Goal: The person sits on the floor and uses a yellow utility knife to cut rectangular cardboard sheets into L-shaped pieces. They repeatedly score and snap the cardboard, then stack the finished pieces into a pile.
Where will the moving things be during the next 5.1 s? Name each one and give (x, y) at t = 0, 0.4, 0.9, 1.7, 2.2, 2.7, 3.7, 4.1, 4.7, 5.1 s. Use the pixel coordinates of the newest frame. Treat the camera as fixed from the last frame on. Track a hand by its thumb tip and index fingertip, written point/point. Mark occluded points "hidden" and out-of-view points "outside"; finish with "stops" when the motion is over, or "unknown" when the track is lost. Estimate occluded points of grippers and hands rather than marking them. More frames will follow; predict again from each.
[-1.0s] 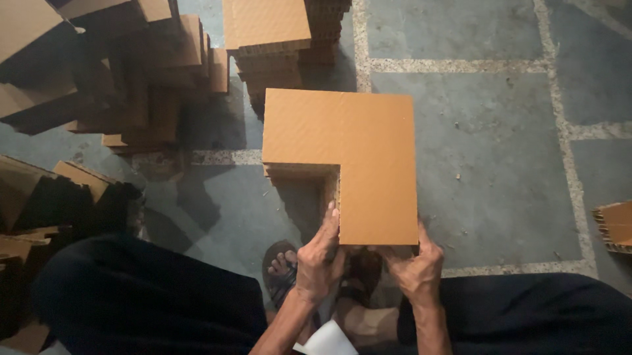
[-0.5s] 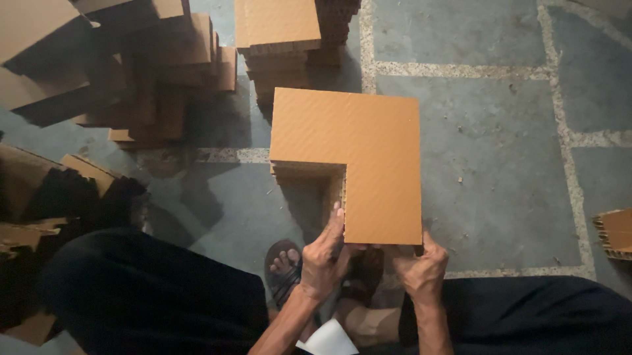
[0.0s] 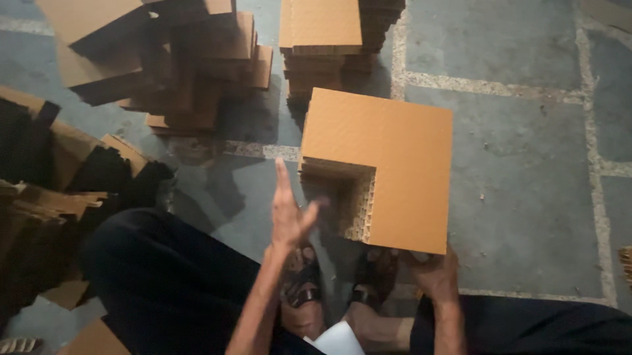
stack of L-shaped cardboard pieces: (393, 160) (383, 156) (394, 168) (380, 177) (379, 177) (374, 171) (374, 176) (353, 202) stops
L-shaped cardboard piece: (324, 20) (324, 20) (324, 20) (324, 20) (324, 20) (324, 20) (324, 20) (324, 20) outside (384, 99)
left hand: (322, 196)/(279, 153) (278, 170)/(290, 146) (298, 140)/(317, 150) (286, 155)/(304, 161) (285, 154)/(304, 157) (276, 179)/(271, 158) (282, 190)/(283, 165) (283, 38)/(260, 47) (277, 28)/(271, 31) (248, 12)/(253, 7)
right hand: (400, 249)/(408, 232) (426, 204)/(427, 192) (420, 185)/(413, 173) (422, 185)/(409, 171) (430, 182)/(411, 167) (485, 148)/(443, 129) (397, 164)/(400, 142) (400, 165)/(402, 146) (402, 167)/(406, 147) (539, 182)/(507, 149)

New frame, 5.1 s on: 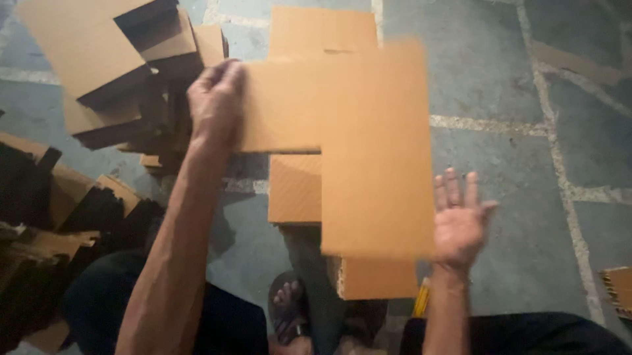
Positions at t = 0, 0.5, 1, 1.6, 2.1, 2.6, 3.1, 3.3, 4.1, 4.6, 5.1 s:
L-shaped cardboard piece: (348, 133) (359, 189) (356, 198) (357, 201) (358, 199) (363, 207) (363, 207) (363, 207) hidden hidden hidden
L-shaped cardboard piece: (318, 35) (318, 35) (318, 35) (318, 35) (318, 35) (318, 35) (343, 30) (441, 53) (361, 182) (361, 186) (370, 187)
left hand: (238, 67)/(243, 63) (285, 142)/(277, 127) (289, 147)/(287, 137) (290, 147)/(287, 141) (291, 147)/(285, 138) (305, 113)/(263, 94) (331, 74)/(281, 39) (332, 89)/(316, 8) (313, 158)/(281, 97) (302, 146)/(277, 110) (294, 127)/(296, 135)
right hand: (494, 203)/(470, 175) (383, 245)/(420, 208) (376, 285)/(410, 232) (381, 287)/(412, 237) (387, 287)/(413, 236) (381, 292)/(415, 244) (383, 296)/(420, 251) (385, 311)/(423, 250) (395, 281)/(408, 239) (404, 285)/(421, 244) (400, 282)/(427, 241)

